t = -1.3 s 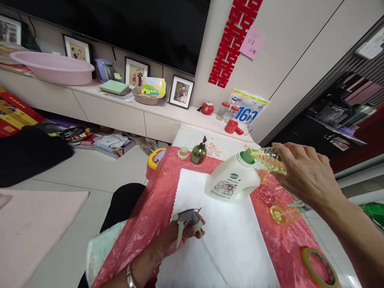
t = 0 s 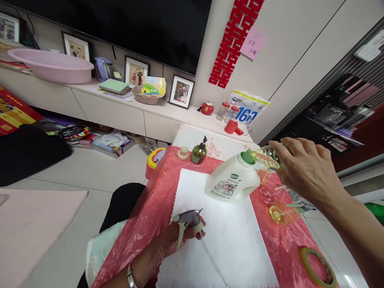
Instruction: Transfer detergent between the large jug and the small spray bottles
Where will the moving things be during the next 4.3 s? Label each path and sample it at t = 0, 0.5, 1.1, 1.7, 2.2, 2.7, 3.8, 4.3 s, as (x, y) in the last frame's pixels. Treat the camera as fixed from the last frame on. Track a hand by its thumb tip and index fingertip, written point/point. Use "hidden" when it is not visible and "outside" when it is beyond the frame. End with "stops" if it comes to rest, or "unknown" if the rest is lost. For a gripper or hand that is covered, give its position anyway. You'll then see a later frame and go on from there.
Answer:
yellow ribbed spray bottle: (268, 158) (269, 156) (271, 150) (273, 148) (280, 155) (261, 231) (222, 245) (222, 247)
gray trigger spray head with tube: (190, 219) (190, 220) (189, 219) (189, 220) (189, 219) (173, 196) (193, 217) (196, 221)
left hand: (196, 231)/(201, 222) (196, 232)/(201, 223) (197, 232)/(201, 223) (196, 233)/(201, 224) (197, 231)/(200, 222) (187, 199)/(184, 195) (208, 226)/(204, 214) (212, 234)/(208, 219)
right hand: (279, 161)/(272, 145) (284, 157)/(272, 144) (285, 155)/(272, 142) (286, 149)/(275, 141) (291, 163)/(286, 145) (258, 238)/(262, 211) (220, 256)/(227, 224) (217, 260)/(227, 227)

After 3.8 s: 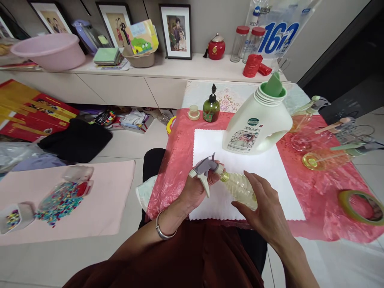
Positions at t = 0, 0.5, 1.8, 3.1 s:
yellow ribbed spray bottle: (239, 189) (239, 191) (227, 207) (227, 203)
gray trigger spray head with tube: (206, 167) (209, 170) (214, 163) (219, 161)
left hand: (221, 174)/(218, 164) (226, 181)/(223, 169) (222, 179)/(226, 169) (228, 179)/(225, 170)
right hand: (237, 197)/(245, 172) (234, 200)/(245, 175) (240, 210)/(223, 189) (238, 207)/(224, 187)

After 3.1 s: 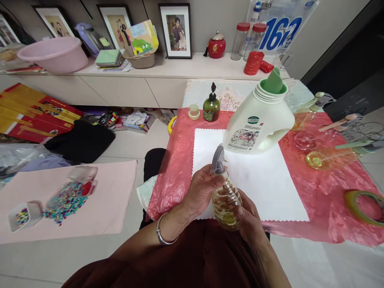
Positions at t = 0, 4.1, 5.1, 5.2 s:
yellow ribbed spray bottle: (227, 203) (232, 103) stops
gray trigger spray head with tube: (218, 161) (242, 82) stops
yellow ribbed spray bottle: (325, 159) (330, 160) (224, 227) (223, 225)
gray trigger spray head with tube: (367, 146) (373, 148) (233, 212) (228, 200)
left hand: (227, 179)/(224, 170) (195, 175)/(193, 169) (232, 229)/(237, 204) (234, 230)/(234, 198)
right hand: (237, 207)/(224, 187) (322, 154)/(337, 152) (235, 243)/(226, 203) (234, 248)/(222, 198)

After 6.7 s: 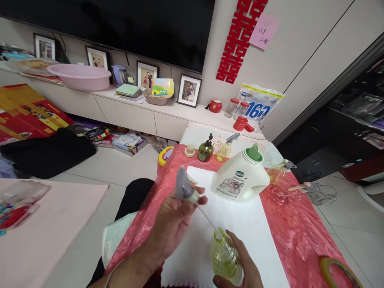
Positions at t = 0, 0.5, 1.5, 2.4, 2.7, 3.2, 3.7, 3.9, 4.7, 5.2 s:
yellow ribbed spray bottle: (226, 257) (295, 192) (278, 158) (278, 156) (278, 155) (277, 154) (275, 153) (276, 153) (276, 150) (277, 147)
gray trigger spray head with tube: (186, 188) (187, 201) (189, 206) stops
left hand: (192, 203)/(193, 188) (189, 212)/(192, 203) (189, 220)/(195, 209) stops
right hand: (223, 274)/(226, 234) (282, 197)/(299, 176) (285, 163)/(286, 143) (288, 162)/(284, 142) (289, 160)/(284, 141) (289, 160)/(283, 140) (291, 158)/(281, 140) (294, 158)/(280, 139) (299, 153)/(279, 138) (303, 151)/(279, 137)

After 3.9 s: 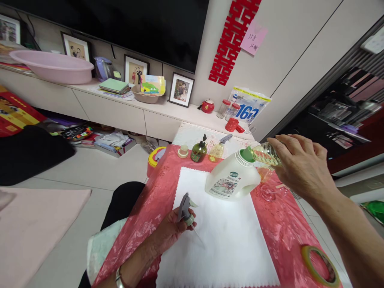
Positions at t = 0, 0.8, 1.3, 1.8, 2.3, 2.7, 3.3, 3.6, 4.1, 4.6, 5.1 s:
yellow ribbed spray bottle: (266, 154) (267, 152) (268, 149) (269, 150) (254, 219) (227, 238) (215, 243) (215, 244) (215, 247) (214, 250) (214, 251)
gray trigger spray head with tube: (185, 209) (185, 209) (185, 209) (185, 208) (175, 195) (178, 195) (190, 205) (193, 210) (196, 211) (195, 212) (200, 209)
left hand: (185, 226)/(190, 214) (185, 227)/(191, 214) (186, 226)/(190, 213) (186, 225)/(190, 212) (179, 201)/(179, 195) (182, 201)/(179, 198) (197, 220)/(195, 206) (201, 227)/(200, 212) (203, 230)/(203, 215) (205, 232)/(202, 218) (203, 229)/(202, 215)
right hand: (282, 159)/(270, 142) (287, 154)/(269, 140) (290, 152)/(270, 139) (287, 154)/(270, 142) (257, 226)/(259, 199) (233, 247)/(233, 222) (213, 254)/(221, 224) (209, 259)/(221, 224) (209, 260)/(221, 225) (207, 261)/(219, 228) (207, 263)/(219, 229)

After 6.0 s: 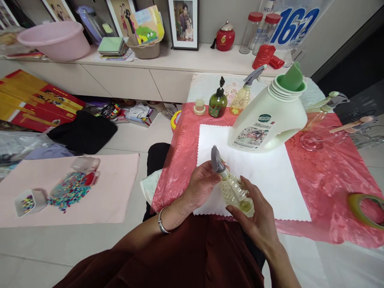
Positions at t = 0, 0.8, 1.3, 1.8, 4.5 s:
yellow ribbed spray bottle: (237, 194) (236, 194) (236, 193) (236, 194) (238, 106)
gray trigger spray head with tube: (217, 160) (219, 159) (218, 158) (221, 158) (255, 92)
left hand: (225, 176)/(223, 166) (226, 179)/(223, 167) (224, 179)/(224, 166) (223, 179)/(224, 165) (246, 110)/(245, 99)

